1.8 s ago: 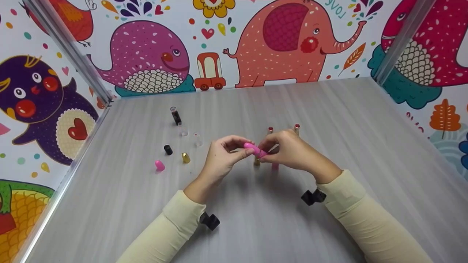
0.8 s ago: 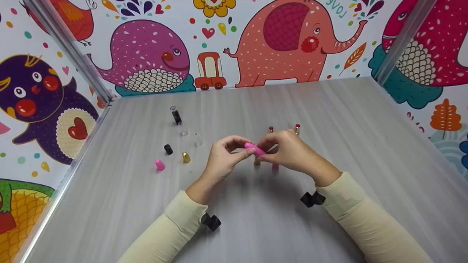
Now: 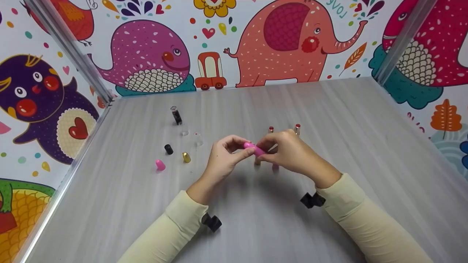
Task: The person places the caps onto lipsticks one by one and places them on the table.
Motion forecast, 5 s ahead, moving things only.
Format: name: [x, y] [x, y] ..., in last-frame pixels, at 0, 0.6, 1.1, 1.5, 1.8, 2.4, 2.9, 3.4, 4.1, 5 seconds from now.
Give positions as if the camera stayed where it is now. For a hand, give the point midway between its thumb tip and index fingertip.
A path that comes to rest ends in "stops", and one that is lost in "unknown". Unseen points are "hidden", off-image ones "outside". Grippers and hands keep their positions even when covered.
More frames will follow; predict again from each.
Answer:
pink capped lipstick: [254, 149] [254, 147] [244, 138] [229, 128] [218, 121] [198, 112] [194, 111] [192, 107] [191, 102] [196, 108]
left hand: [252, 150] [250, 147] [239, 137] [223, 127] [211, 120] [191, 112] [187, 111] [186, 106] [188, 99] [194, 106]
right hand: [256, 159] [255, 156] [264, 147] [282, 128] [289, 121] [298, 119] [297, 133] [296, 138] stops

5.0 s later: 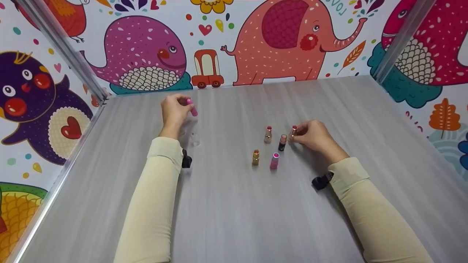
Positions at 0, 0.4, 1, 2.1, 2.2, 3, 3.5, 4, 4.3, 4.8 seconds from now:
clear lipstick cap: [180, 132] [180, 132] [180, 132] [180, 132] [180, 132] [180, 132] [182, 130] [182, 130] [182, 129] [179, 123]
left hand: [191, 105] [192, 108] [192, 110] [188, 111] [186, 111] [181, 126] [180, 128] [181, 129] [181, 131] [178, 120]

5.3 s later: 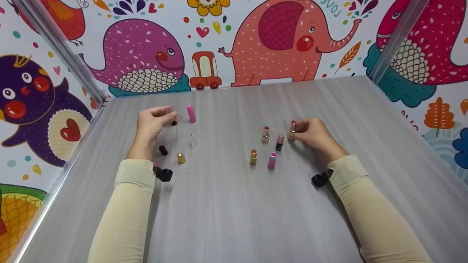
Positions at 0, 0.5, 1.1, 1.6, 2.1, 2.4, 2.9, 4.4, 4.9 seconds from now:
rose-gold lipstick with red tip: [292, 129] [293, 126] [294, 120] [288, 119] [278, 121] [272, 126] [263, 134] [256, 142] [257, 142]
clear lipstick cap: [177, 117] [179, 114] [184, 111] [202, 114] [213, 115] [222, 118] [235, 122] [251, 133] [253, 135]
left hand: [175, 113] [177, 109] [180, 105] [199, 108] [210, 109] [219, 113] [231, 117] [251, 131] [255, 134]
right hand: [291, 136] [292, 133] [292, 128] [287, 126] [277, 129] [271, 134] [263, 143] [255, 150] [255, 148]

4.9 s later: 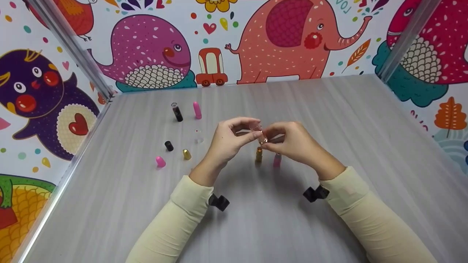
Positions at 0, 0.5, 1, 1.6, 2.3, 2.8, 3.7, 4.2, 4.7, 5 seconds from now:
rose-gold lipstick with red tip: [263, 139] [262, 138] [261, 137] [262, 137] [262, 136] [261, 136] [247, 125] [234, 118] [224, 112] [221, 109]
clear lipstick cap: [259, 131] [258, 132] [258, 131] [258, 130] [258, 130] [257, 130] [240, 117] [228, 111] [220, 104] [218, 102]
left hand: [261, 131] [261, 132] [261, 131] [261, 132] [262, 133] [262, 132] [244, 117] [229, 111] [222, 105] [222, 102]
right hand: [260, 146] [260, 144] [260, 144] [261, 145] [261, 144] [261, 144] [276, 126] [284, 122] [288, 135] [287, 141]

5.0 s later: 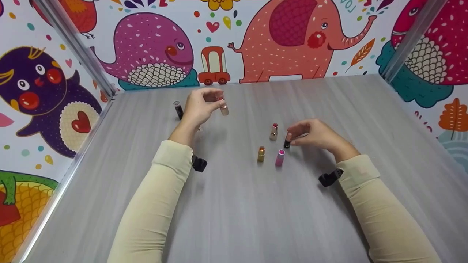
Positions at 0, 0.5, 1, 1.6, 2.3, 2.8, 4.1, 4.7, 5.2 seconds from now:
left hand: [224, 101] [219, 99] [222, 100] [222, 104] [221, 104] [219, 99] [183, 108] [157, 133] [164, 145]

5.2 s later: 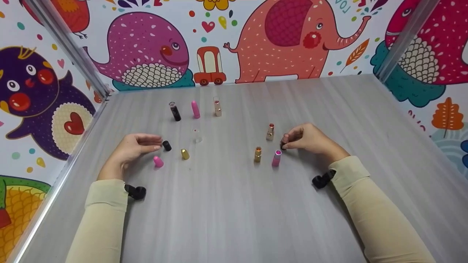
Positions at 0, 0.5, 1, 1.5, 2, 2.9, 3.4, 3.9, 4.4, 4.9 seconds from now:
black lipstick cap: [167, 146] [167, 145] [166, 145] [163, 142] [162, 138] [169, 121] [186, 120] [200, 123] [213, 129] [225, 137]
black lipstick with peach top: [284, 142] [284, 142] [284, 142] [284, 142] [284, 141] [287, 136] [286, 130] [279, 130] [270, 137] [263, 144]
left hand: [160, 146] [167, 147] [169, 147] [165, 143] [163, 139] [170, 122] [186, 120] [200, 124] [214, 131] [225, 139]
right hand: [283, 149] [284, 149] [283, 148] [283, 149] [283, 149] [286, 143] [284, 136] [276, 136] [270, 145] [263, 152]

